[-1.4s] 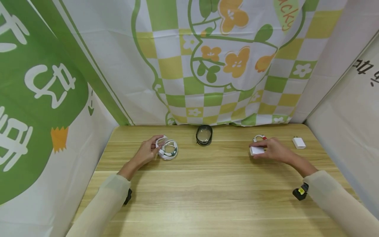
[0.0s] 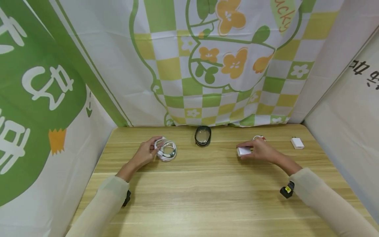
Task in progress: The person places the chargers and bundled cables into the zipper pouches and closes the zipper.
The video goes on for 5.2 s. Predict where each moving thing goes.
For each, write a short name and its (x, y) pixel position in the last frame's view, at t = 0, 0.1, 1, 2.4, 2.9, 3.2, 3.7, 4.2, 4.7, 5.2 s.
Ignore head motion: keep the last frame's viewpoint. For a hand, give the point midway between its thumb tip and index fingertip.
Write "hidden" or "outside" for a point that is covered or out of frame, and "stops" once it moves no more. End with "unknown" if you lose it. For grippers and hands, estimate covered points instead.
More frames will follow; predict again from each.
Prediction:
white USB charger: (244, 151) (243, 151) (236, 150) (223, 150) (217, 150) (214, 149) (208, 149) (203, 149) (197, 148) (193, 148)
right hand: (233, 152) (232, 151) (225, 151) (212, 151) (207, 150) (204, 150) (198, 150) (193, 150) (188, 149) (183, 149)

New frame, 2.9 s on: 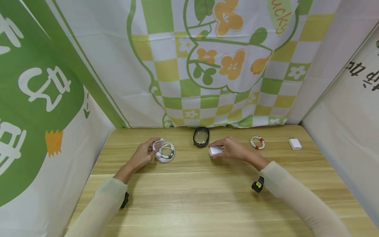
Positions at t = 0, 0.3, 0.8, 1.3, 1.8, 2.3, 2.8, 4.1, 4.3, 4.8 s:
white USB charger: (216, 151) (212, 150) (206, 150) (201, 151) (196, 149) (191, 149) (186, 149) (172, 148) (171, 148) (166, 149)
right hand: (205, 151) (202, 151) (196, 151) (191, 151) (186, 150) (181, 150) (176, 150) (163, 149) (161, 149) (156, 149)

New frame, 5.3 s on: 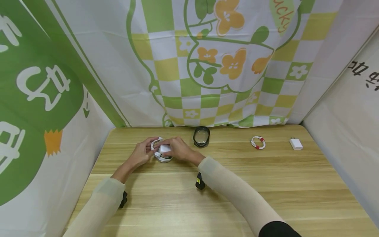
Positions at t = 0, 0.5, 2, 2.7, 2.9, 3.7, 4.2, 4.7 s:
left hand: (153, 143) (154, 143) (154, 142) (159, 143) (160, 143) (163, 143) stops
right hand: (154, 150) (159, 148) (160, 149) (167, 145) (169, 141) (167, 143) (167, 145) (168, 146)

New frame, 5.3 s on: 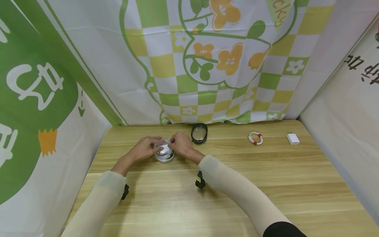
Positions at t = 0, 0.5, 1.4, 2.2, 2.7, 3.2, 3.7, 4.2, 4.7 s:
white USB charger: (165, 149) (169, 151) (170, 151) stops
clear zipper pouch with white trim: (165, 152) (169, 154) (169, 153) (172, 153) stops
left hand: (160, 144) (159, 148) (164, 145) (165, 148) (166, 146) (170, 150) stops
right hand: (166, 143) (165, 141) (171, 149) (173, 144) (175, 143) (179, 150) (177, 161) stops

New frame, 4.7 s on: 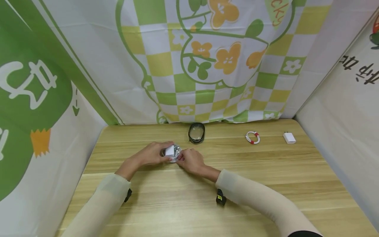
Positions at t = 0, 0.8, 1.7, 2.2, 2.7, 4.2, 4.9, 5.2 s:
right hand: (173, 160) (175, 160) (180, 151) (180, 151) (178, 156) (180, 151) stops

